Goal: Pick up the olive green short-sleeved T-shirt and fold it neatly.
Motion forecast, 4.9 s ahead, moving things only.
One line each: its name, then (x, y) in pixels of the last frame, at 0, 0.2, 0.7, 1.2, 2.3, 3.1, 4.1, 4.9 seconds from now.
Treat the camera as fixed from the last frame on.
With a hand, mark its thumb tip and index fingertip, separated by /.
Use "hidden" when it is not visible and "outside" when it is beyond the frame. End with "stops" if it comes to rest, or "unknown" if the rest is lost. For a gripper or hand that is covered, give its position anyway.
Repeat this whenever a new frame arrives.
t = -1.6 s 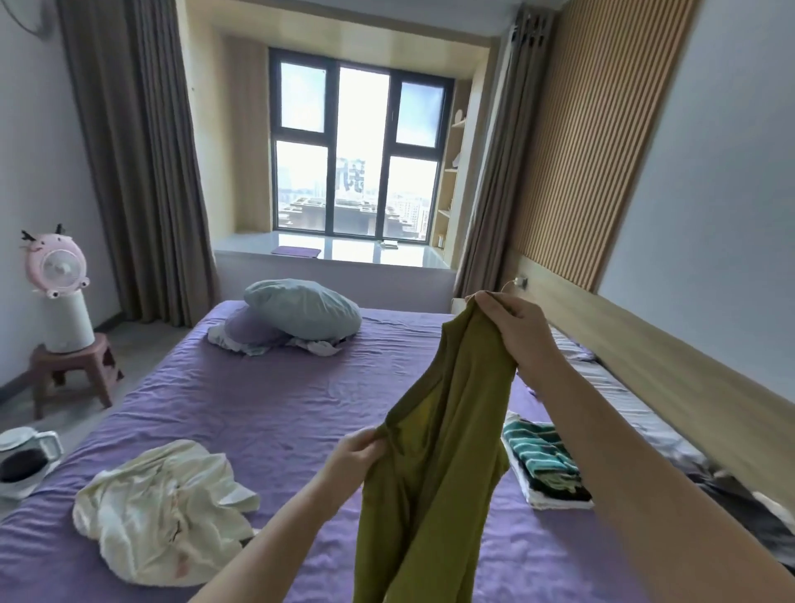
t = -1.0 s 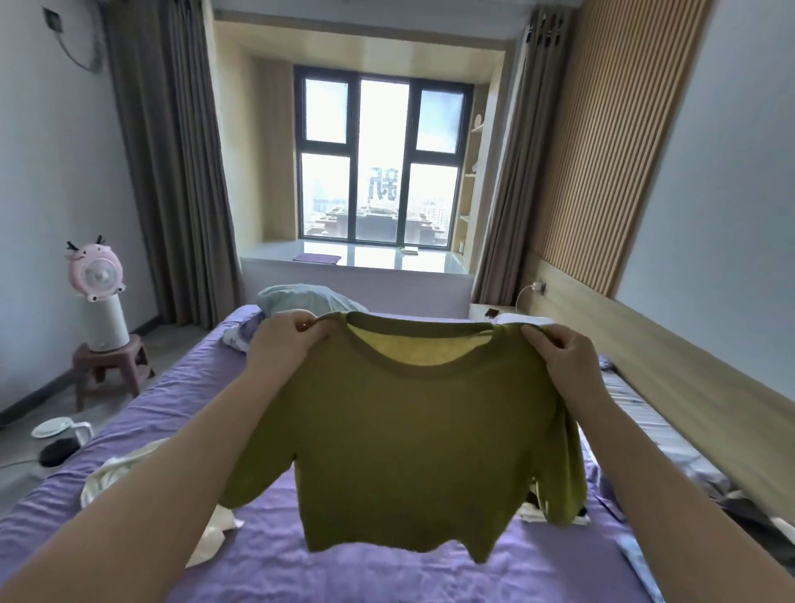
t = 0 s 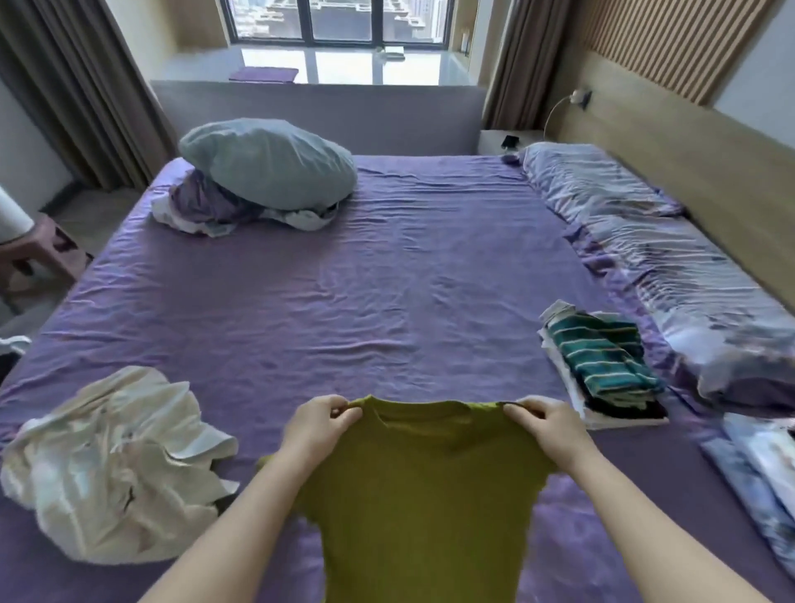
olive green T-shirt: (425, 522) (415, 504) (409, 431) (412, 439) (427, 430) (434, 431) (421, 441) (401, 451)
left hand: (361, 405)/(356, 409) (364, 403)/(361, 406) (355, 336)/(354, 340) (444, 382)/(455, 370) (495, 377)/(485, 358) (510, 380)/(509, 377) (501, 415)/(493, 392) (313, 414)/(293, 400)
right hand: (503, 411)/(505, 417) (489, 414)/(488, 417) (479, 344)/(475, 345) (477, 392)/(488, 382) (551, 393)/(558, 374) (559, 412)/(565, 413) (537, 434)/(538, 428) (336, 390)/(333, 385)

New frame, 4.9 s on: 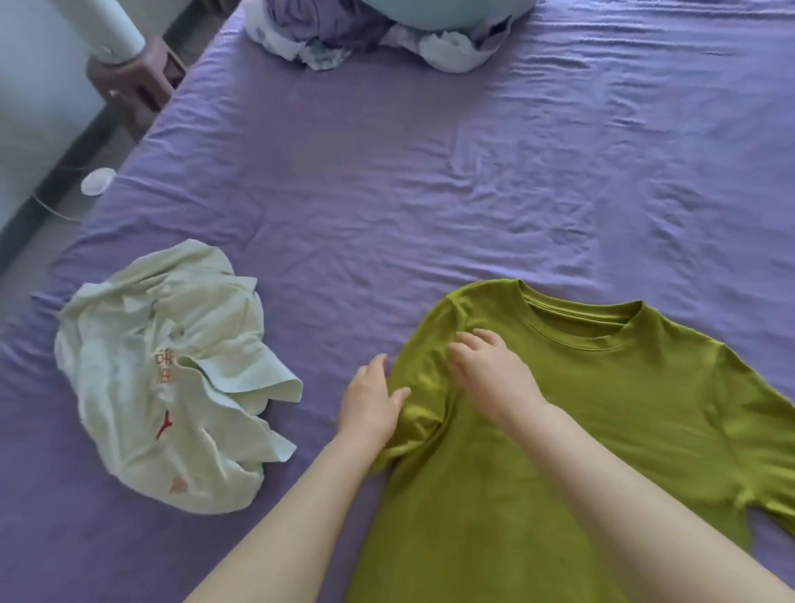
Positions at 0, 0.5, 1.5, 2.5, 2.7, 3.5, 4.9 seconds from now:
olive green T-shirt: (547, 504) (527, 452) (518, 424) (505, 419) (501, 404) (502, 426) (551, 495)
left hand: (407, 382)/(382, 349) (415, 350)/(404, 343) (292, 315)/(299, 318) (321, 343)/(301, 342) (315, 344)/(308, 338) (296, 317)/(297, 323) (485, 394)/(458, 327)
right hand: (452, 356)/(447, 342) (449, 284)/(439, 280) (416, 323)/(436, 288) (417, 293)/(418, 285) (395, 326)/(408, 298) (344, 336)/(362, 298) (555, 409)/(562, 373)

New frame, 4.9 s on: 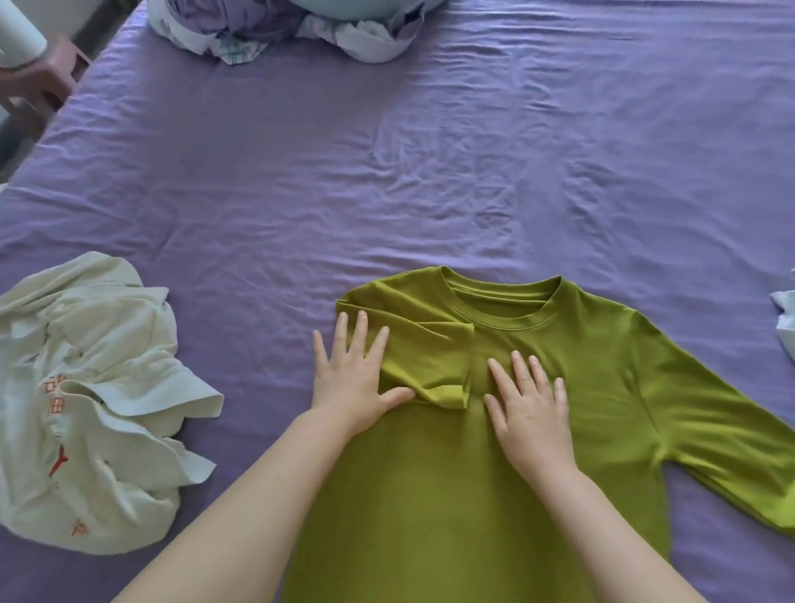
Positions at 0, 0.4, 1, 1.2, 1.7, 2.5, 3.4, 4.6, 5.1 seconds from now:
olive green T-shirt: (484, 479) (487, 497) (499, 486) (497, 485) (510, 490) (475, 531) (485, 560) (485, 434) (502, 427)
left hand: (414, 385)/(384, 319) (580, 436)/(562, 394) (739, 475)/(715, 444) (732, 457)/(713, 436) (617, 342)/(609, 360) (491, 536)/(503, 481) outside (419, 431)/(406, 362) (438, 408)/(422, 394)
right hand: (485, 392)/(491, 355) (665, 461)/(653, 426) (794, 500)/outside (783, 486)/outside (610, 414)/(625, 359) (563, 602)/(584, 543) outside (567, 426)/(577, 404) (592, 372)/(588, 369)

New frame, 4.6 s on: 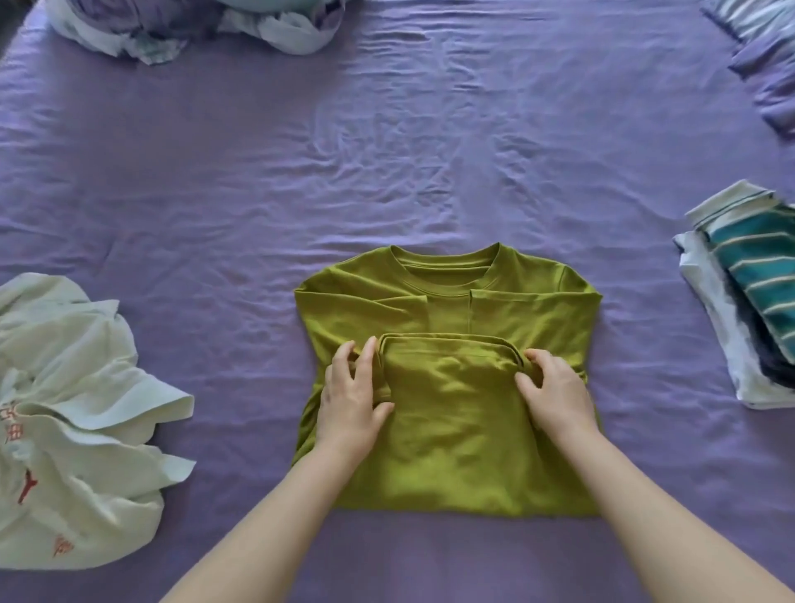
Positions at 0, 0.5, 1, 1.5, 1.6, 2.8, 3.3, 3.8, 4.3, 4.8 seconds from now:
olive green T-shirt: (447, 392) (469, 361) (470, 365) (472, 314) (469, 319) (482, 313) (464, 320) (448, 319) (349, 303) (333, 324)
left hand: (388, 398)/(368, 337) (401, 373)/(385, 363) (381, 358)/(389, 357) (283, 244)/(287, 247) (300, 236)/(290, 240) (419, 285)/(421, 272) (472, 307)/(466, 283) (505, 283)/(505, 294) (301, 279)/(343, 292) (344, 345)/(307, 304)
right hand: (517, 372)/(524, 353) (531, 321)/(528, 320) (535, 360)/(538, 338) (607, 246)/(585, 261) (596, 239)/(578, 246) (573, 276)/(574, 278) (568, 300)/(597, 290) (536, 329)/(543, 292) (323, 359)/(337, 282) (334, 429)/(321, 383)

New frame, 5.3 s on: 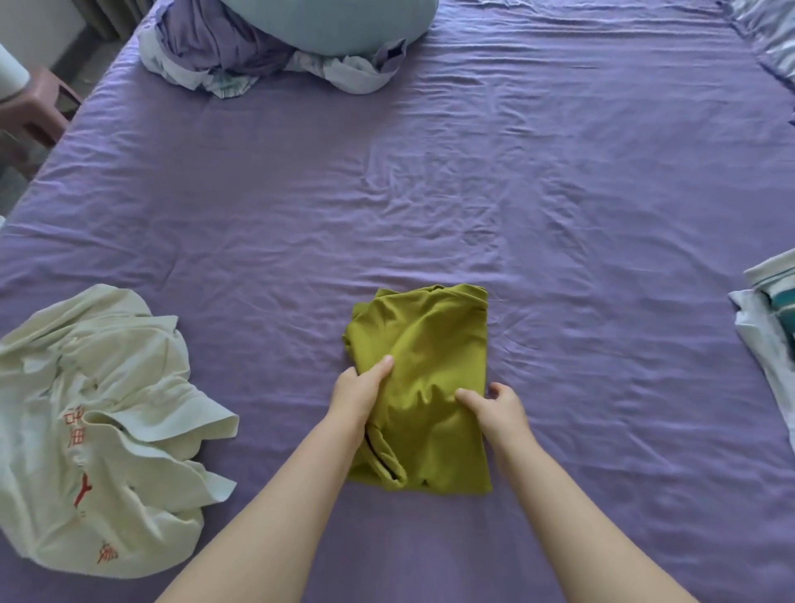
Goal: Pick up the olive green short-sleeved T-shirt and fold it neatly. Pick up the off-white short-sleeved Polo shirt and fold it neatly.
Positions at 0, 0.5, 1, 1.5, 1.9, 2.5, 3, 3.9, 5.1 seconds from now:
olive green T-shirt: (422, 389) (655, 413) outside outside outside stops
off-white Polo shirt: (99, 429) (99, 429) (99, 429) (99, 429) (99, 429) (99, 429) (99, 429) (118, 423) outside
left hand: (392, 357)/(383, 367) (641, 350)/(638, 363) outside outside outside outside unknown
right hand: (457, 392)/(472, 393) (748, 382)/(738, 372) outside outside outside outside unknown

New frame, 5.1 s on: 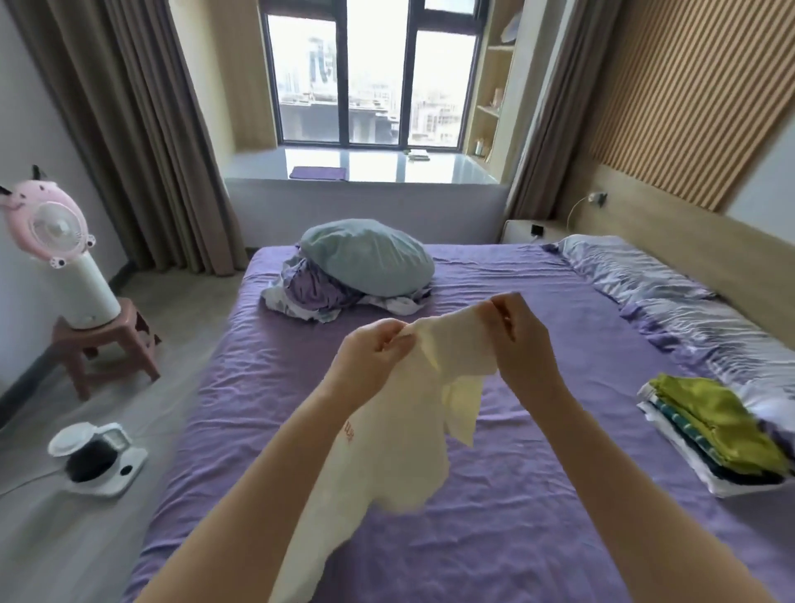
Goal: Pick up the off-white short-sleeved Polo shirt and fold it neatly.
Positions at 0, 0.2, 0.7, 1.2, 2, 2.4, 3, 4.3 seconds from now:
off-white Polo shirt: (391, 429) (441, 420) (656, 503) (750, 551) (646, 494) (648, 557) (752, 586) outside
left hand: (412, 337)/(417, 344) (492, 304)/(471, 320) (601, 386)/(615, 374) outside outside/(794, 296) (668, 411)/(604, 430) (751, 419)/(755, 403) outside
right hand: (484, 306)/(481, 312) (554, 255)/(553, 267) outside outside outside outside outside outside

